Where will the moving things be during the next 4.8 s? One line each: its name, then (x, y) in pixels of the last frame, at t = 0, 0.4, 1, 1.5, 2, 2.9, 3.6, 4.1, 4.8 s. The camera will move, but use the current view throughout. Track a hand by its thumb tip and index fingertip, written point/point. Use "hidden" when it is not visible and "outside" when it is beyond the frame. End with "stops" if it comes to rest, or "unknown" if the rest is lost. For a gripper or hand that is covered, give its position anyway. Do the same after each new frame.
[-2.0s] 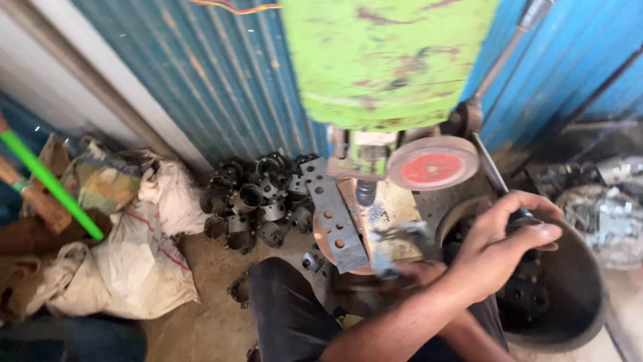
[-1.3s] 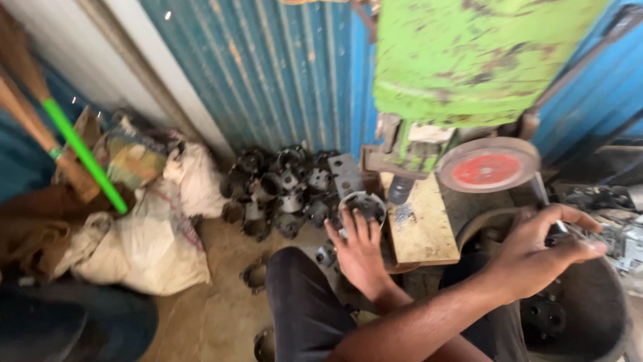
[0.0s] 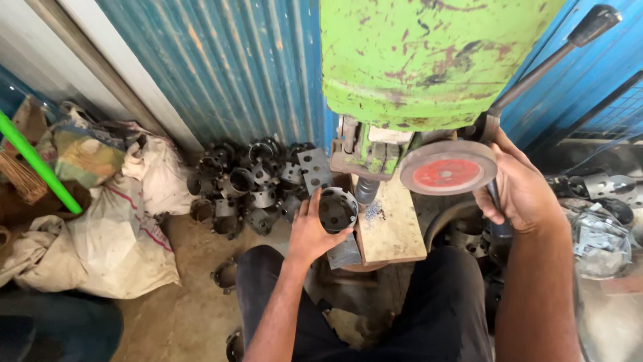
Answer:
right hand: (493, 148)/(471, 119) (480, 163)/(467, 134) (478, 160)/(476, 124) (473, 162)/(472, 137) (471, 181)/(467, 164) (467, 185)/(467, 152) (467, 181)/(463, 162) stops

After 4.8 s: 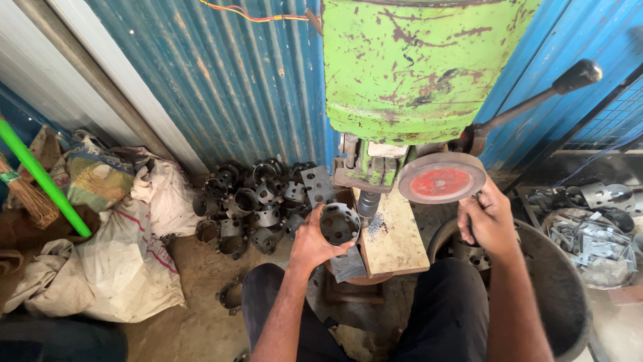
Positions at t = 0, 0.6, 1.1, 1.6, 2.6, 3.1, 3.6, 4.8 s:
right hand: (462, 192)/(456, 173) (471, 186)/(458, 175) (470, 187)/(457, 178) (497, 197)/(502, 159) (500, 195)/(495, 166) (495, 197)/(490, 171) (496, 196)/(489, 170) (477, 190)/(462, 205)

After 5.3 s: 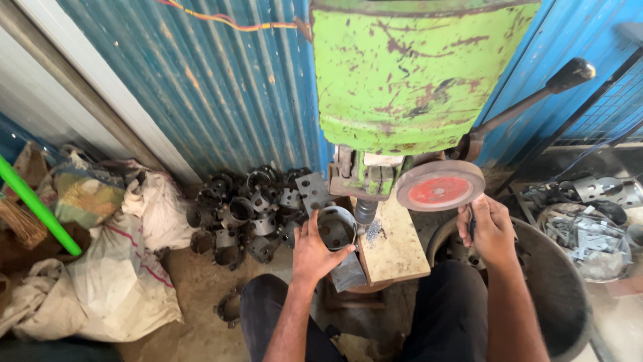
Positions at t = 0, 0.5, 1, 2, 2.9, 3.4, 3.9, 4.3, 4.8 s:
right hand: (479, 192)/(461, 210) (481, 193)/(461, 211) (480, 192)/(461, 210) (481, 193)/(460, 209) (467, 187)/(453, 182) (539, 177)/(545, 171) (540, 157)/(523, 171) (525, 175)/(512, 168) (498, 198)/(496, 177)

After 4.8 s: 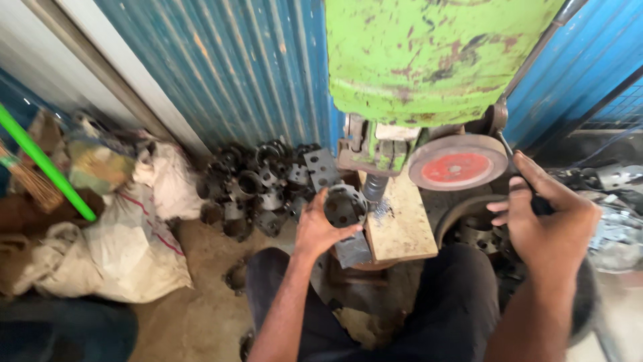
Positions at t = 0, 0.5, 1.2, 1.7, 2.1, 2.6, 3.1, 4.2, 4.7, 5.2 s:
right hand: (519, 179)/(519, 156) (518, 179)/(515, 156) (489, 195)/(499, 173) (491, 196)/(505, 172) (493, 183)/(478, 191) (493, 178)/(475, 191) (493, 177)/(474, 190) (490, 178)/(476, 184) (490, 177)/(475, 180) (496, 182)/(488, 173)

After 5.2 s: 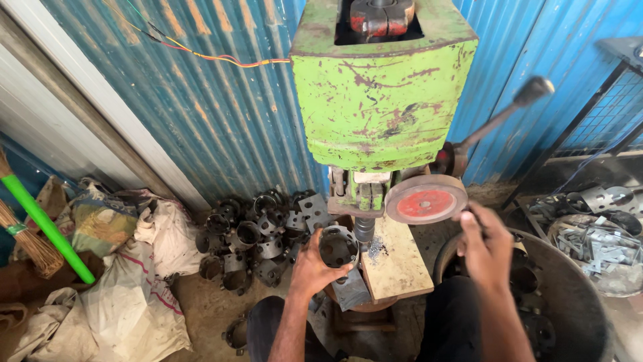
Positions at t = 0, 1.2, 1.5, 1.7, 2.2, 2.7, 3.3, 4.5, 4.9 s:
right hand: (469, 213)/(462, 206) (482, 204)/(479, 188) (482, 206)/(477, 190) (482, 206)/(477, 190) (479, 212)/(477, 194) (469, 216)/(464, 201) (465, 208)/(460, 230) stops

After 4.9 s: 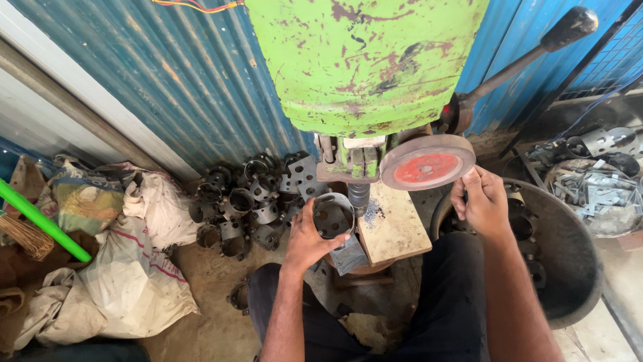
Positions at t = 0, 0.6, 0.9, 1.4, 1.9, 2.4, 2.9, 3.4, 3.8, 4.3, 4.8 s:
perforated metal cylinder housing: (333, 215) (332, 216) (333, 216) (324, 217) (238, 181) hidden hidden hidden hidden (210, 183) (210, 183)
perforated metal cylinder housing: hidden hidden hidden hidden hidden outside (568, 255) (534, 250) (494, 239) (326, 252) (312, 235)
drill press feed lever with black grips: (460, 111) (460, 111) (458, 112) (459, 113) (464, 111) (488, 106) (419, 118) (434, 123) (476, 103) (460, 111) (457, 118)
left hand: (347, 240)/(310, 198) (346, 240)/(310, 198) (346, 239)/(309, 197) (335, 234)/(294, 202) (287, 207)/(258, 191) (481, 206)/(481, 172) (439, 200)/(423, 190) (477, 236)/(477, 228) (557, 244)/(545, 196) (552, 253)/(545, 212) (528, 255)/(523, 207)
right hand: (469, 166)/(457, 190) (466, 162)/(454, 185) (457, 159)/(447, 167) (532, 177)/(543, 138) (527, 167)/(539, 152) (534, 250)/(545, 204) (536, 255)/(539, 250) (527, 232)/(525, 236) (480, 251)/(492, 231) (352, 277)/(325, 267) (402, 244)/(399, 214)

